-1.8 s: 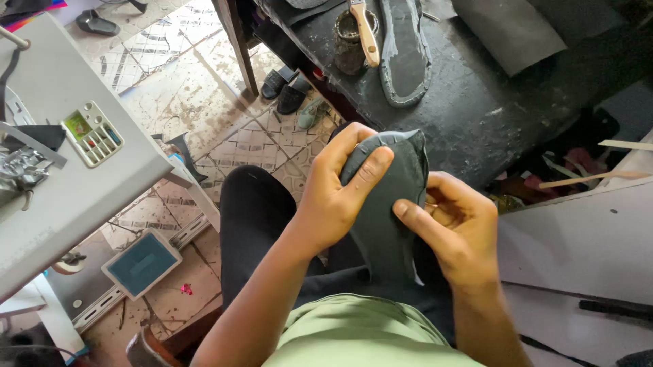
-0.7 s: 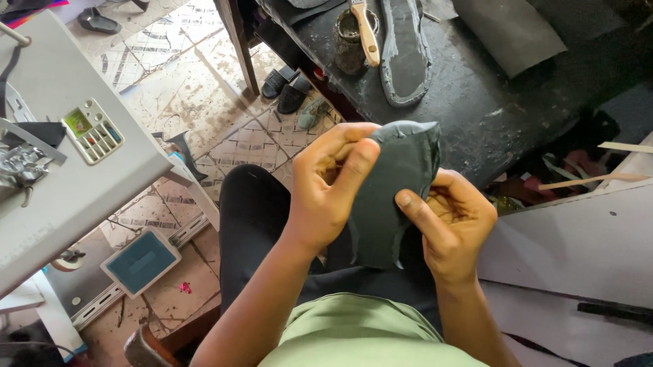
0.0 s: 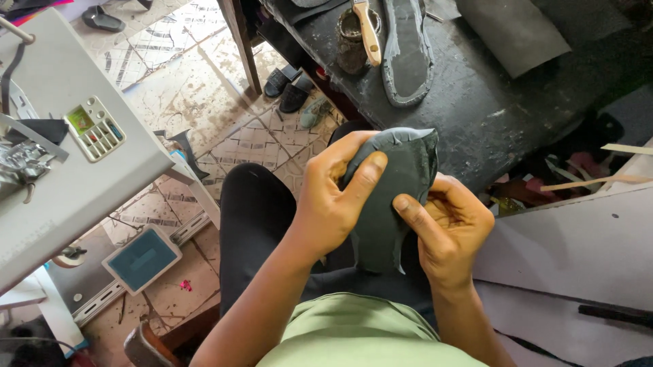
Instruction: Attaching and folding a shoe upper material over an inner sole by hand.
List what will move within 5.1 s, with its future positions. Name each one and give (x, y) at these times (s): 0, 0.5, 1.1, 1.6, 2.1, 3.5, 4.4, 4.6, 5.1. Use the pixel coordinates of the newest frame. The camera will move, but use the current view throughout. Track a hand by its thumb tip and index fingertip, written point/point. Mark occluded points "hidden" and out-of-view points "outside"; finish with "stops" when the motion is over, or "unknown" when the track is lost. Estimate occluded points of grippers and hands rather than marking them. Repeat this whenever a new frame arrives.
dark inner sole wrapped in grey material: (387, 196) (383, 197) (394, 194) (386, 190) (379, 199) (373, 220) (376, 224) (375, 226) (371, 230)
left hand: (383, 158)/(396, 147) (377, 165)/(390, 150) (372, 161)/(397, 139) (364, 152)/(385, 134) (383, 160)/(386, 136) (394, 176)/(399, 151) (400, 192)/(401, 165) (399, 192)/(399, 166) (401, 196)/(399, 173)
right hand: (402, 200)/(410, 181) (397, 202)/(401, 182) (422, 180)/(406, 162) (415, 181)/(415, 170) (396, 202)/(400, 188) (413, 180)/(413, 159) (414, 191)/(423, 182) (412, 192)/(420, 182) (405, 197)/(421, 185)

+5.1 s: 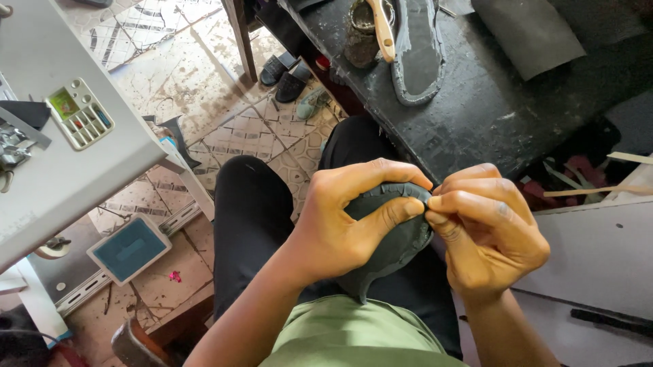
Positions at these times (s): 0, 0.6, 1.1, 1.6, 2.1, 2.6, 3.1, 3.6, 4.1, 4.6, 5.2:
dark inner sole wrapped in grey material: (386, 242) (383, 233) (392, 221) (395, 225) (389, 229) (392, 227) (387, 229) (383, 220) (388, 226) (388, 221) (390, 220)
left hand: (420, 207)/(419, 183) (414, 191)/(414, 172) (417, 172)/(415, 153) (425, 188)/(422, 164) (420, 190)/(418, 167) (419, 189)/(416, 166) (414, 200)/(413, 170) (404, 174)/(397, 153) (410, 173)/(404, 150) (411, 175)/(404, 156) (418, 185)/(415, 164)
right hand: (423, 208)/(442, 196) (422, 207)/(420, 188) (443, 233)/(465, 189) (438, 188)/(451, 175) (433, 186)/(442, 174) (439, 196)/(433, 188) (430, 181)/(434, 176) (410, 202)/(427, 193) (433, 195)/(426, 196) (428, 199)/(442, 174) (425, 192)/(431, 192)

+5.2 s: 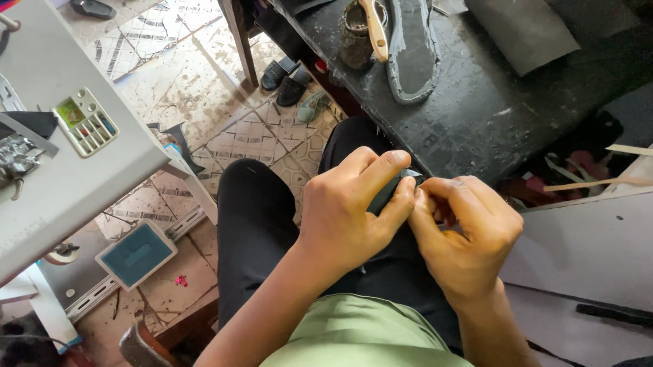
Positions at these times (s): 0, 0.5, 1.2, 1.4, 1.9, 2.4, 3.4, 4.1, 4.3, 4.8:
dark inner sole wrapped in grey material: (386, 216) (386, 232) (387, 232) (387, 231) (387, 230) (390, 232) (401, 235) (399, 229) (399, 231) (401, 240)
left hand: (412, 180)/(408, 160) (406, 180)/(399, 159) (407, 181)/(403, 160) (409, 185)/(405, 166) (418, 202)/(408, 170) (415, 212)/(412, 172) (424, 207)/(421, 187) (421, 195)/(415, 176) (420, 199)/(417, 178) (423, 215)/(421, 193)
right hand: (420, 188)/(425, 187) (439, 187)/(417, 185) (420, 192)/(422, 163) (421, 191)/(423, 170) (428, 194)/(425, 172) (428, 195)/(440, 188) (436, 200)/(448, 179) (488, 181)/(468, 163) (433, 198)/(444, 170) (437, 214)/(445, 206)

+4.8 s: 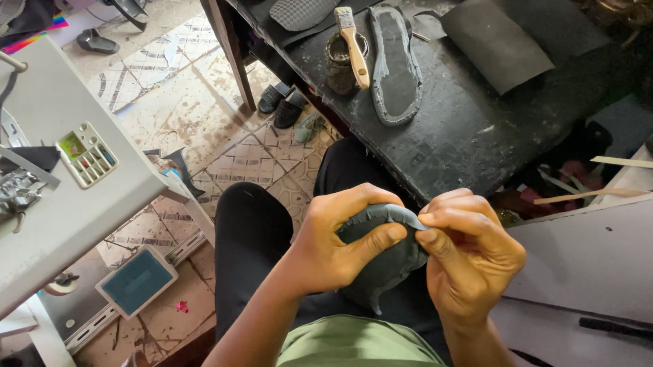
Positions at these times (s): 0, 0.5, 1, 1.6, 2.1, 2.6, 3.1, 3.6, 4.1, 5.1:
dark inner sole wrapped in grey material: (384, 257) (374, 258) (366, 246) (368, 238) (372, 238) (369, 233) (362, 235) (359, 245) (360, 240) (362, 231)
left hand: (402, 233)/(400, 211) (400, 227)/(397, 209) (392, 203)/(392, 191) (389, 194)/(384, 184) (393, 202)/(385, 184) (385, 192)/(381, 180) (382, 194)/(379, 185) (386, 201)/(388, 185) (378, 195)/(380, 180) (373, 190)/(369, 169)
right hand: (416, 231)/(423, 223) (409, 234)/(416, 223) (403, 215)/(398, 199) (466, 205)/(454, 191) (402, 182)/(407, 192) (390, 208)/(399, 190) (401, 203)/(404, 190) (399, 194)/(410, 193) (390, 208)/(399, 188) (411, 202)/(416, 190)

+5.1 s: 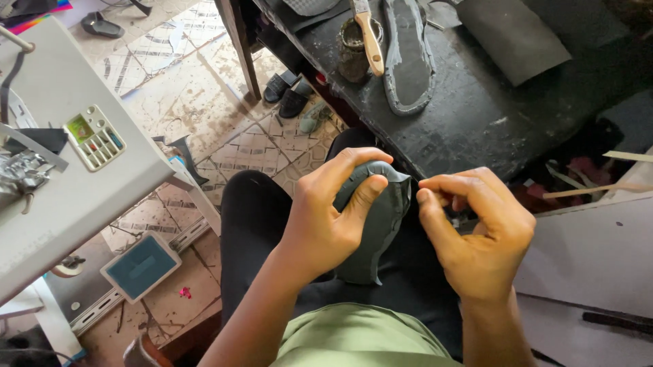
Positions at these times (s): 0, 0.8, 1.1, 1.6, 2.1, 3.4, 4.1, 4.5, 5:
dark inner sole wrapped in grey material: (373, 220) (381, 229) (377, 227) (379, 233) (375, 237) (375, 238) stops
left hand: (386, 178)/(382, 158) (395, 183)/(393, 164) (389, 179)/(390, 162) (401, 195)/(400, 174) (394, 194)/(393, 174) (395, 202)/(392, 181) (393, 198)/(392, 185) (395, 192)/(396, 184) (392, 185)/(390, 181)
right hand: (423, 192)/(430, 180) (437, 189)/(425, 193) (417, 193)/(413, 163) (419, 196)/(420, 176) (416, 193)/(414, 187) (409, 201)/(417, 187) (406, 207)/(424, 201) (406, 212)/(414, 204) (409, 217)/(404, 197)

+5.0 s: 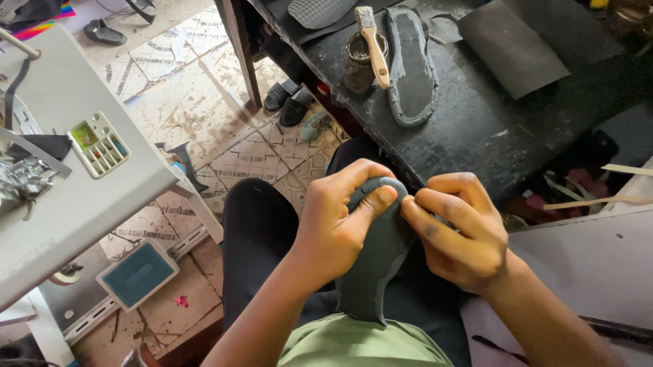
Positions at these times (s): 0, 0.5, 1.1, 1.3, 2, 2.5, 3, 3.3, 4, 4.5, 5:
dark inner sole wrapped in grey material: (374, 245) (377, 240) (373, 237) (371, 234) (377, 228) (376, 235) (379, 238) (375, 233) (379, 233) (379, 238) (374, 235)
left hand: (394, 190)/(392, 186) (395, 184)/(389, 175) (389, 175)/(384, 173) (382, 176)/(379, 177) (387, 179)/(380, 174) (394, 183)/(385, 176) (392, 183)/(383, 173) (387, 179)/(377, 172) (390, 189)/(384, 180) (391, 188)/(382, 181) (389, 184)/(379, 178)
right hand: (410, 221)/(405, 201) (465, 163)/(436, 174) (393, 184)/(399, 191) (376, 203)/(393, 193) (421, 203)/(425, 184) (413, 197)/(420, 202) (420, 188)/(421, 192) (398, 213)/(402, 190) (413, 208)/(415, 196) (414, 209)/(417, 205) (398, 207)/(409, 189)

